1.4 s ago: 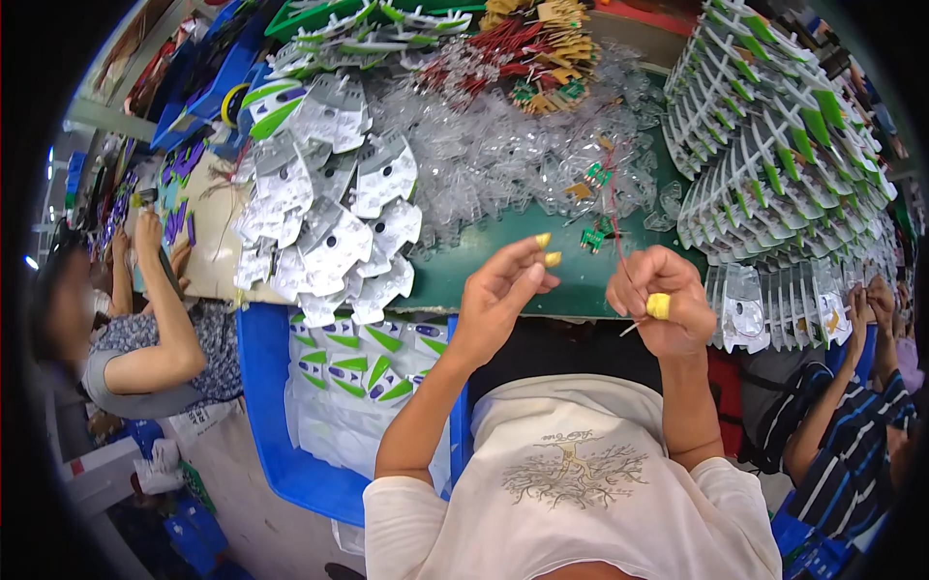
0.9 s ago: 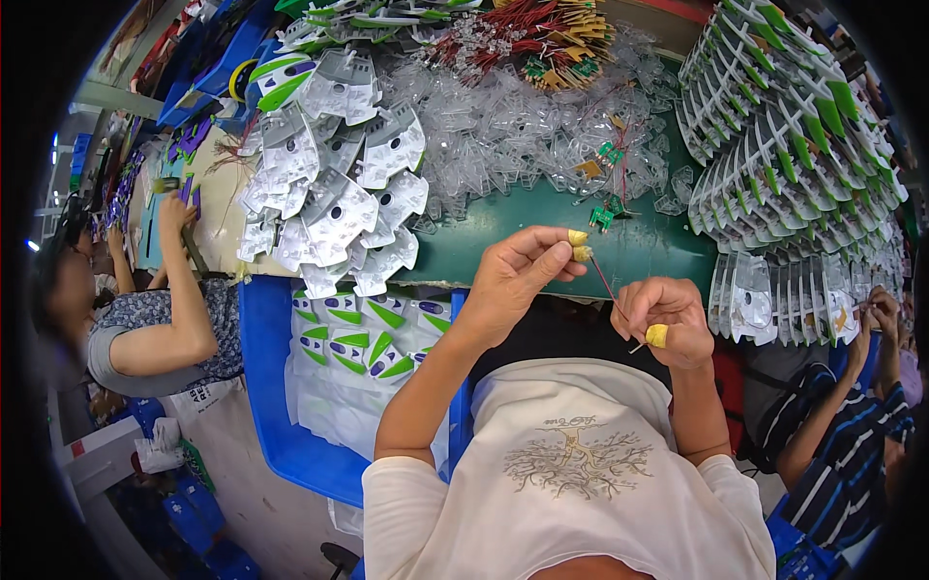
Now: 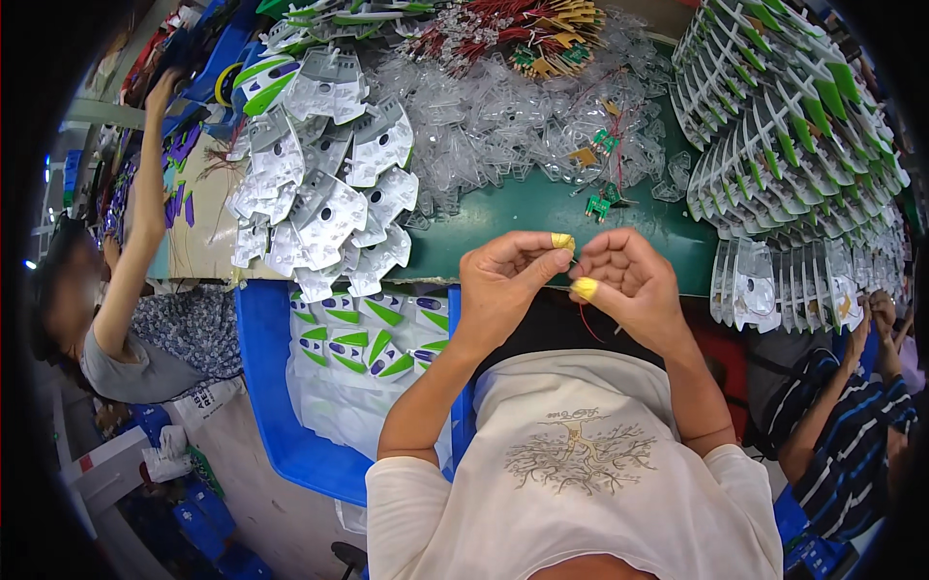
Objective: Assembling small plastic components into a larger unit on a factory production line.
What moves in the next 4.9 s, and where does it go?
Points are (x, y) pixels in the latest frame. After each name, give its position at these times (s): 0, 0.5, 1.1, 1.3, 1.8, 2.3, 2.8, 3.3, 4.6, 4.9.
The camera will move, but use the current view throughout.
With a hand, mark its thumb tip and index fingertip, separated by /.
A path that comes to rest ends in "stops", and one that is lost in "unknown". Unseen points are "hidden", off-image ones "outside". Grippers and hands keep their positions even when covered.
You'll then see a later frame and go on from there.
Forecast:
white and gray plastic shell: hidden hidden hidden hidden hidden (547, 254) (541, 265) (561, 280) (570, 287) (571, 286)
left hand: (563, 260)/(561, 240) (556, 250)/(550, 235) (566, 261)/(570, 238) (566, 223)/(572, 179) outside (541, 304)/(547, 280) (501, 171)/(510, 154) (505, 271)/(515, 245) (553, 278)/(563, 242) (557, 280)/(581, 233)
right hand: (581, 286)/(582, 244) (570, 262)/(568, 249) (577, 264)/(567, 251) (585, 232)/(583, 225) (609, 270)/(608, 265) (589, 265)/(589, 253) (581, 269)/(566, 253) (600, 285)/(580, 269) (597, 292)/(596, 266) (604, 293)/(600, 270)

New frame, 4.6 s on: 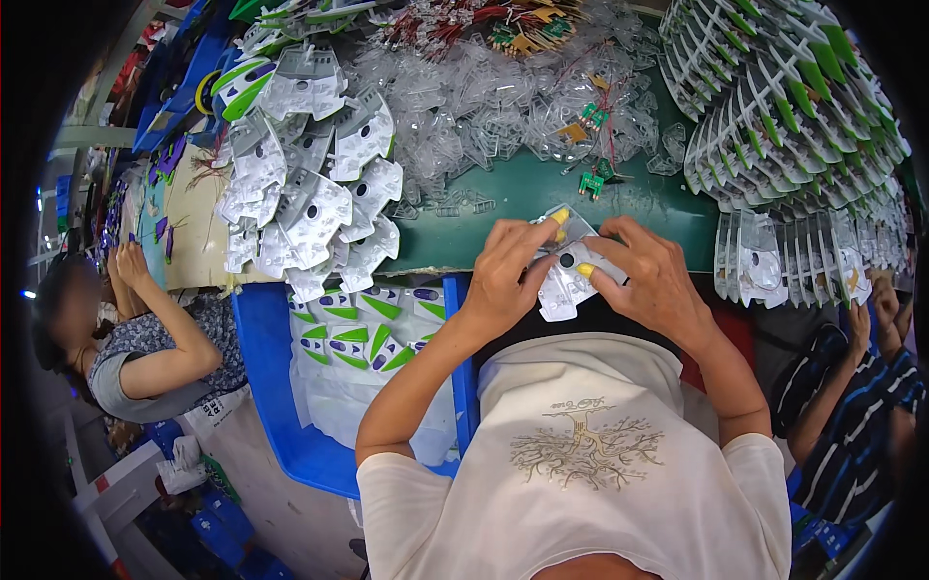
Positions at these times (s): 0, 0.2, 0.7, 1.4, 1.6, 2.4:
small tan circuit board with red wires: hidden hidden (569, 275) (601, 303) (728, 305) (770, 273)
white and gray plastic shell: (569, 267) (570, 266) (583, 265) (607, 281) (738, 281) (772, 260)
small clear plastic insert: (559, 232) (566, 229) (578, 236) (594, 246) (734, 247) hidden
left hand: (551, 259)/(559, 221) (555, 261)/(577, 210) (551, 263)/(578, 205) (531, 239)/(543, 206) (549, 239)/(554, 211) (560, 253)/(568, 236)
right hand: (597, 272)/(595, 244) (604, 272)/(599, 248) (597, 299)/(588, 286) (666, 306)/(675, 292) (769, 322)/(779, 314) (625, 155)/(630, 143)

